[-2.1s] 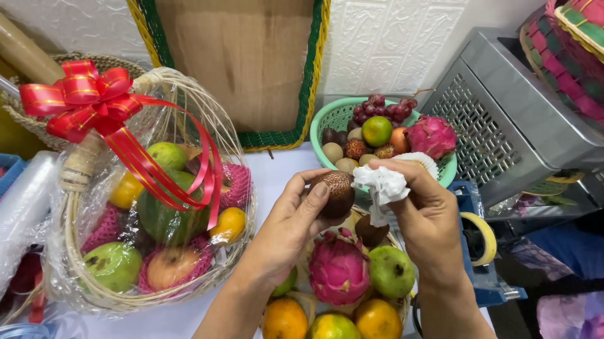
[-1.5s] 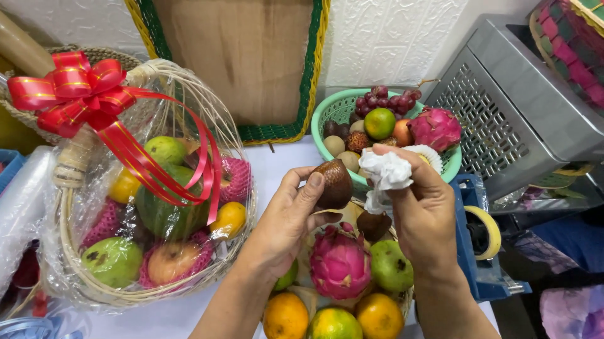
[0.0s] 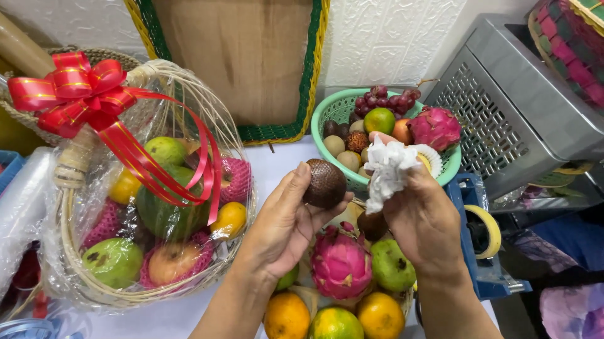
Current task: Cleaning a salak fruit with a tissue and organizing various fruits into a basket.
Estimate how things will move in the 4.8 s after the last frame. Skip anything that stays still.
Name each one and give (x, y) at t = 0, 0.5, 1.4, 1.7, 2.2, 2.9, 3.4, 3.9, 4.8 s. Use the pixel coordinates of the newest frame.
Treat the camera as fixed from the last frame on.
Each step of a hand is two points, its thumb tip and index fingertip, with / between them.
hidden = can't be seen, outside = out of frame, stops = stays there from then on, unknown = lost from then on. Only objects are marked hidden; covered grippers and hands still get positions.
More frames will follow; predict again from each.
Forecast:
brown salak fruit: (324, 184) (323, 186) (323, 190) (325, 177) (320, 176) (327, 176) (324, 179) (326, 198) (336, 201)
crumpled white tissue: (387, 169) (342, 189) (355, 180) (378, 168) (341, 180) (368, 178) (354, 181) (342, 188) (356, 189)
left hand: (304, 170)/(324, 172) (310, 169)/(337, 171) (327, 181)/(331, 165) (309, 175)/(325, 171) (326, 185)/(323, 159) (315, 177)/(325, 162) (340, 198)/(331, 151) (345, 217)/(340, 165) (359, 218)/(349, 163)
right hand: (411, 171)/(380, 136) (359, 199)/(355, 185) (363, 183)/(352, 168) (394, 175)/(390, 146) (360, 189)/(346, 172) (379, 179)/(381, 163) (367, 190)/(358, 173) (359, 190)/(344, 173) (375, 193)/(361, 171)

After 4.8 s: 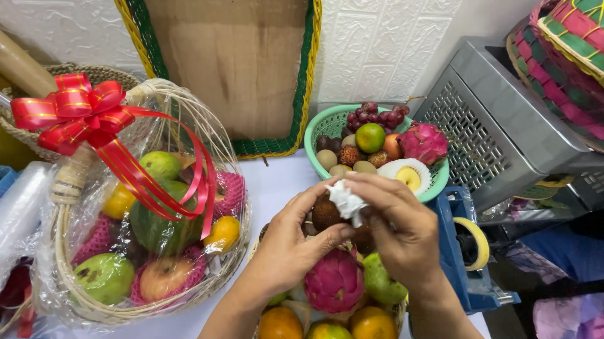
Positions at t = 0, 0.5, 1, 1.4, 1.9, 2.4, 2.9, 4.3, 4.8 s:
brown salak fruit: (328, 213) (325, 200) (331, 203) (321, 196) (323, 195) (315, 194) (318, 214) (321, 215) (315, 194)
crumpled white tissue: (347, 202) (370, 187) (365, 189) (344, 195) (370, 187) (337, 197) (336, 205) (330, 202) (354, 198)
left hand: (350, 230)/(341, 176) (305, 185)/(330, 174) (314, 191)/(334, 179) (306, 187)/(329, 179) (306, 187)/(327, 178) (329, 205)/(327, 166) (343, 218)/(344, 192) (319, 202)/(328, 171) (292, 182)/(328, 174)
right hand: (366, 205)/(352, 184) (387, 191)/(374, 169) (372, 187)/(364, 164) (363, 209)/(360, 195) (382, 187)/(381, 174) (355, 207)/(342, 193) (356, 213)/(339, 202) (351, 208)/(334, 192) (369, 209)/(363, 184)

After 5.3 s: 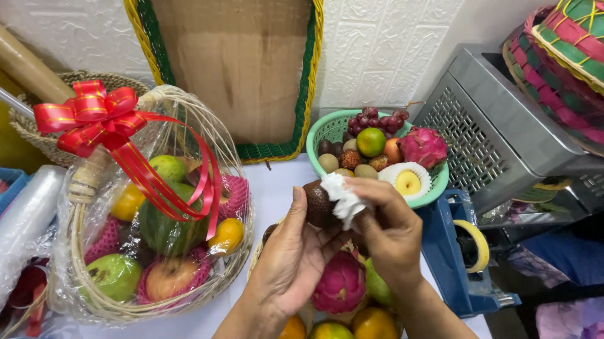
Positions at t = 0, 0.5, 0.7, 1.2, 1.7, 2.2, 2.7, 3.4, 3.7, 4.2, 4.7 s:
brown salak fruit: (319, 203) (316, 196) (317, 198) (317, 202) (332, 202) (331, 204) (334, 204) (339, 204) (335, 207) (331, 203) (342, 211)
crumpled white tissue: (343, 199) (333, 207) (368, 191) (345, 202) (375, 190) (361, 192) (381, 191) (382, 188) (357, 198) (370, 194) (376, 187)
left hand: (297, 190)/(331, 183) (299, 191)/(331, 183) (307, 193)/(320, 183) (306, 197)/(325, 178) (322, 202)/(323, 173) (339, 211)/(325, 174) (318, 196)/(335, 184) (339, 213)/(333, 173) (347, 222)/(338, 177) (343, 227)/(325, 173) (344, 240)/(332, 170)
right hand: (355, 209)/(350, 194) (346, 216)/(344, 213) (380, 196)/(383, 174) (363, 211)/(355, 196) (387, 193)/(379, 174) (370, 201)/(361, 180) (396, 197)/(382, 168) (396, 188)/(393, 175) (375, 204)/(358, 187) (384, 203)/(385, 181) (388, 190)/(384, 173)

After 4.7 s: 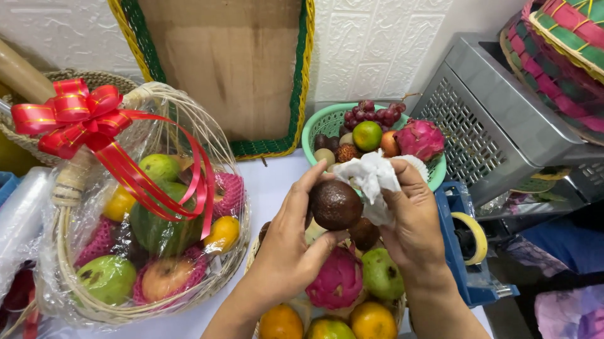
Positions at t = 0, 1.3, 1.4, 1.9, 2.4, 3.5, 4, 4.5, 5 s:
brown salak fruit: (336, 205) (307, 185) (307, 185) (305, 185) (327, 197) (323, 198) (325, 201) (325, 203) (318, 194)
crumpled white tissue: (371, 180) (322, 197) (324, 198) (319, 203) (363, 188) (383, 179) (380, 177) (372, 175) (381, 173)
left hand: (338, 235)/(324, 164) (305, 191)/(324, 173) (304, 192)/(323, 174) (289, 187)/(324, 177) (338, 212)/(331, 179) (335, 220)/(316, 170) (341, 219)/(325, 176) (319, 206)/(332, 186) (298, 186)/(325, 176)
right hand: (382, 183)/(379, 166) (346, 210)/(329, 198) (353, 208)/(333, 194) (332, 215)/(328, 208) (374, 194)/(374, 179) (393, 186)/(397, 164) (392, 182)/(387, 151) (388, 180)/(381, 159) (394, 172)/(390, 154)

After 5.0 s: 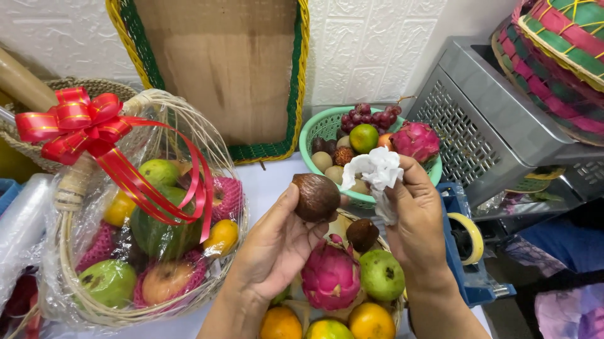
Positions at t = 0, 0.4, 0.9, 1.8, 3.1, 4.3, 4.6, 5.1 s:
brown salak fruit: (315, 197) (308, 186) (313, 189) (316, 202) (306, 200) (322, 199) (320, 189) (313, 216)
crumpled white tissue: (377, 175) (347, 197) (371, 190) (341, 196) (371, 180) stops
left hand: (295, 188)/(322, 179) (279, 182)/(318, 172) (286, 185)/(322, 174) (325, 224)/(320, 172) (319, 212)/(302, 183) (298, 233)/(299, 230) (294, 234)/(298, 230) (293, 235)/(293, 235)
right hand: (390, 174)/(385, 156) (362, 207)/(361, 192) (381, 192)/(376, 171) (358, 206)/(341, 188) (370, 179)/(368, 158) (324, 216)/(317, 178) (324, 204)/(317, 169) (317, 230)/(304, 201)

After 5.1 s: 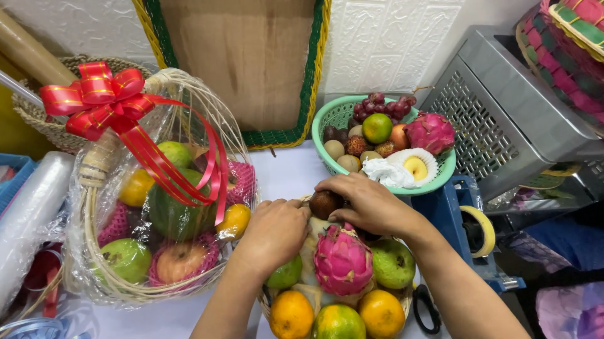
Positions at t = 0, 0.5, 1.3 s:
left hand: (304, 222)/(304, 222) (301, 223)/(302, 221) (301, 226)/(301, 207)

